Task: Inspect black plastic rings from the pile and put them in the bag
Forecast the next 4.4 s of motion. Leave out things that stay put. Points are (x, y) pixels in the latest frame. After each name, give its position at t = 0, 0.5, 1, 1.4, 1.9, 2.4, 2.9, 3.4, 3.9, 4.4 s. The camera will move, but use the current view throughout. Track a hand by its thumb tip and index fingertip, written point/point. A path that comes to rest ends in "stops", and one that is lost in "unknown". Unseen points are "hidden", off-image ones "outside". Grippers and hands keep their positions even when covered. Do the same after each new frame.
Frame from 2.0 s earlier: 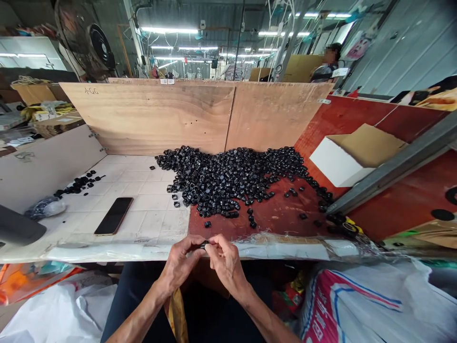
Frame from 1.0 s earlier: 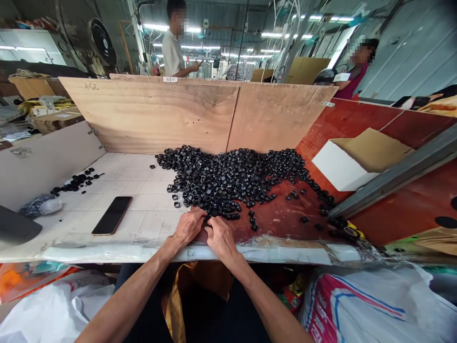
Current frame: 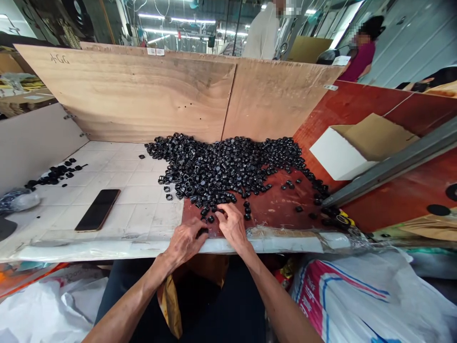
black plastic ring: (203, 231) (199, 224) (200, 224) (201, 225) (200, 226) (202, 224) (200, 225) (202, 244) (197, 253) (203, 262)
left hand: (204, 231)/(207, 226) (199, 228)/(202, 219) (201, 229)/(200, 217) (201, 229)/(202, 225) (203, 230)/(203, 226) (202, 230)/(201, 225) (201, 230)/(200, 225) (201, 247)/(203, 238) (199, 264)/(197, 250) (205, 274)/(200, 261)
right hand: (220, 213)/(216, 209) (208, 222)/(209, 217) (206, 226)/(203, 222) (203, 225)/(202, 225) (205, 227)/(201, 228) (205, 227)/(202, 219) (206, 227)/(202, 227) (208, 240)/(205, 239) (205, 258)/(200, 255) (209, 265)/(205, 261)

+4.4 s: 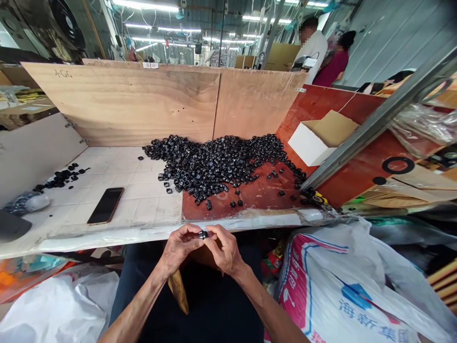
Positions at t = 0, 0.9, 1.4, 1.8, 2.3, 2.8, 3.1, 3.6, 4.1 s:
left hand: (205, 241)/(200, 234) (204, 239)/(208, 235) (201, 208)/(197, 201) (198, 210)/(199, 203) (204, 214)/(201, 206) (204, 214)/(205, 209) stops
right hand: (208, 237)/(205, 235) (206, 229)/(212, 240) (209, 207)/(208, 205) (210, 207)/(212, 210) (209, 209)/(206, 206) (208, 208)/(206, 203) (208, 209)/(206, 213) (206, 211)/(207, 214) (207, 211)/(204, 209)

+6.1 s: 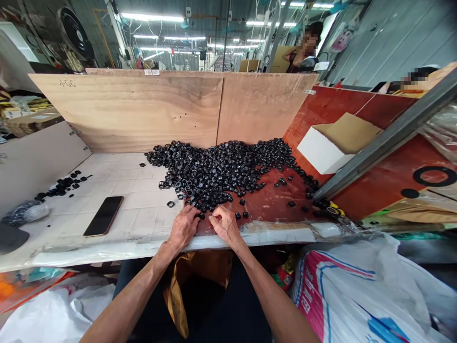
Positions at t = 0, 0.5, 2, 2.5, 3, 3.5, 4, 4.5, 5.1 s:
black plastic ring: (200, 216) (196, 216) (199, 219) (199, 219) (198, 217) (200, 247) hidden hidden hidden
left hand: (197, 218)/(202, 214) (198, 221)/(194, 214) (199, 224)/(200, 219) (200, 223)/(199, 218) (198, 221)/(197, 217) (201, 255)/(200, 248) (206, 228)/(200, 223) (200, 226)/(202, 220) (204, 227)/(204, 219)
right hand: (213, 217)/(214, 220) (211, 219)/(210, 214) (202, 218)/(202, 223) (204, 217)/(202, 225) (200, 222)/(201, 225) (204, 251)/(202, 252) (232, 221)/(231, 212) (208, 222)/(208, 213) (207, 227)/(209, 222)

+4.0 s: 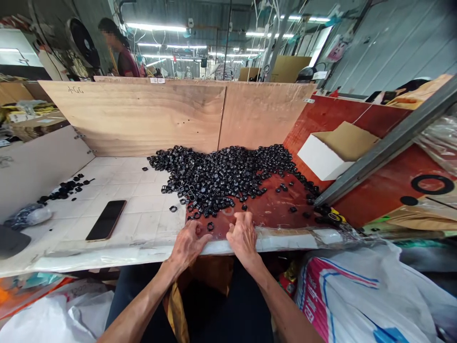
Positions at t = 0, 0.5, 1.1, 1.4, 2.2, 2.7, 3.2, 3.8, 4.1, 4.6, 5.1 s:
black plastic ring: (199, 230) (201, 228) (204, 228) (206, 228) (207, 231) (205, 231) (205, 230) (206, 232) (203, 256) hidden hidden
left hand: (209, 233)/(203, 228) (203, 231)/(205, 224) (207, 232)/(207, 223) (208, 233)/(209, 224) (207, 235)/(209, 230) (208, 234)/(209, 230) (207, 234)/(207, 229) (207, 236)/(207, 232) (202, 258)/(204, 255) (191, 224)/(192, 219) (193, 229)/(195, 222)
right hand: (234, 225)/(234, 217) (211, 227)/(211, 218) (211, 231)/(212, 226) (213, 230)/(211, 225) (210, 228)/(213, 239) (210, 229)/(208, 234) (212, 229)/(209, 234) (212, 235)/(209, 235) (210, 251)/(212, 254) (215, 221)/(210, 215) (203, 222)/(201, 218)

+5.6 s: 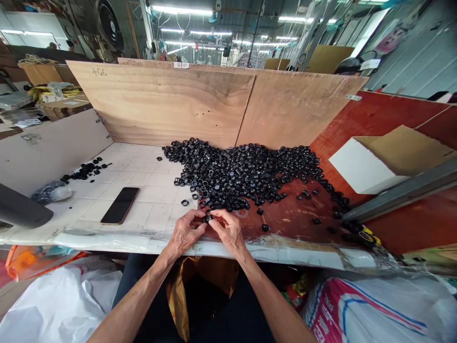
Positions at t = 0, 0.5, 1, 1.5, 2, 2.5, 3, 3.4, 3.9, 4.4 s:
black plastic ring: (207, 218) (207, 222) (207, 219) (206, 220) (209, 218) (206, 220) (205, 224) (206, 239) (210, 252) (207, 259)
left hand: (205, 224)/(205, 218) (207, 225)/(209, 222) (206, 223)/(206, 219) (207, 223)/(207, 218) (206, 223)/(206, 219) (206, 223)/(205, 218) (207, 228)/(208, 223) (207, 243)/(207, 238) (203, 261)/(213, 255) (200, 265)/(210, 260)
right hand: (211, 221)/(210, 216) (210, 219)/(212, 225) (212, 222)/(209, 218) (209, 218)/(211, 225) (210, 220)/(210, 219) (211, 219)/(214, 230) (211, 223)/(211, 229) (212, 241)/(209, 238) (207, 244)/(211, 260) (206, 250)/(210, 267)

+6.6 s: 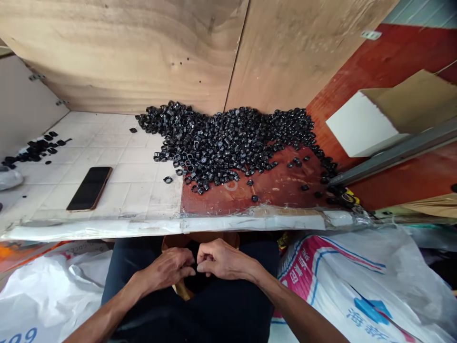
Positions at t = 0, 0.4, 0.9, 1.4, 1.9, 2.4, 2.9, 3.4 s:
left hand: (192, 269)/(191, 269) (191, 195)/(192, 184) (194, 196)/(197, 188) (196, 197)/(196, 190) (197, 198)/(196, 191) (196, 198)/(200, 190) stops
right hand: (200, 265)/(199, 264) (201, 194)/(198, 193) (204, 193)/(201, 187) (203, 194)/(203, 195) (201, 196)/(198, 190) (201, 195)/(197, 193) (201, 195)/(198, 195) (200, 193)/(199, 185)

